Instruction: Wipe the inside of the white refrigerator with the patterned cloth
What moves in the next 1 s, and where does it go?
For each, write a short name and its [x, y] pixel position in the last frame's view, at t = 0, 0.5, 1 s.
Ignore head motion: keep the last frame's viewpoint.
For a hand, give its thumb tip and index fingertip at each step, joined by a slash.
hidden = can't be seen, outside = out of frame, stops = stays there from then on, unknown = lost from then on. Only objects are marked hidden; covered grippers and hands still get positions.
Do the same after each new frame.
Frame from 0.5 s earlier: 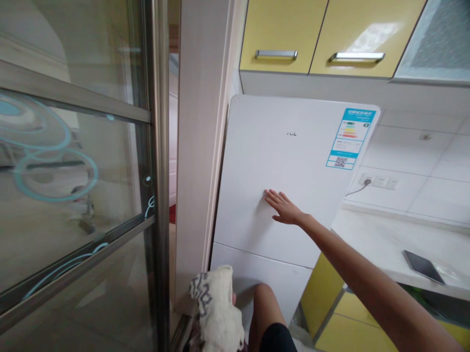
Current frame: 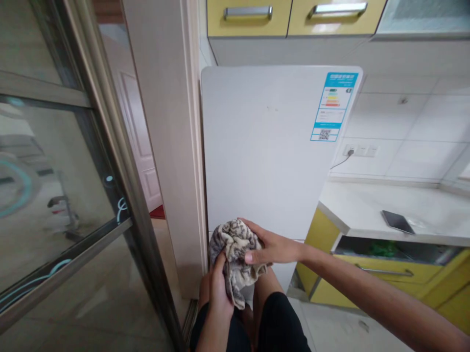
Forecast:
patterned cloth: [236, 256] [290, 240] [350, 205]
left hand: [226, 247]/[230, 245] [286, 241]/[270, 232] [312, 248]/[288, 236]
right hand: [246, 264]/[235, 219] [291, 255]/[290, 222] [352, 206]/[368, 190]

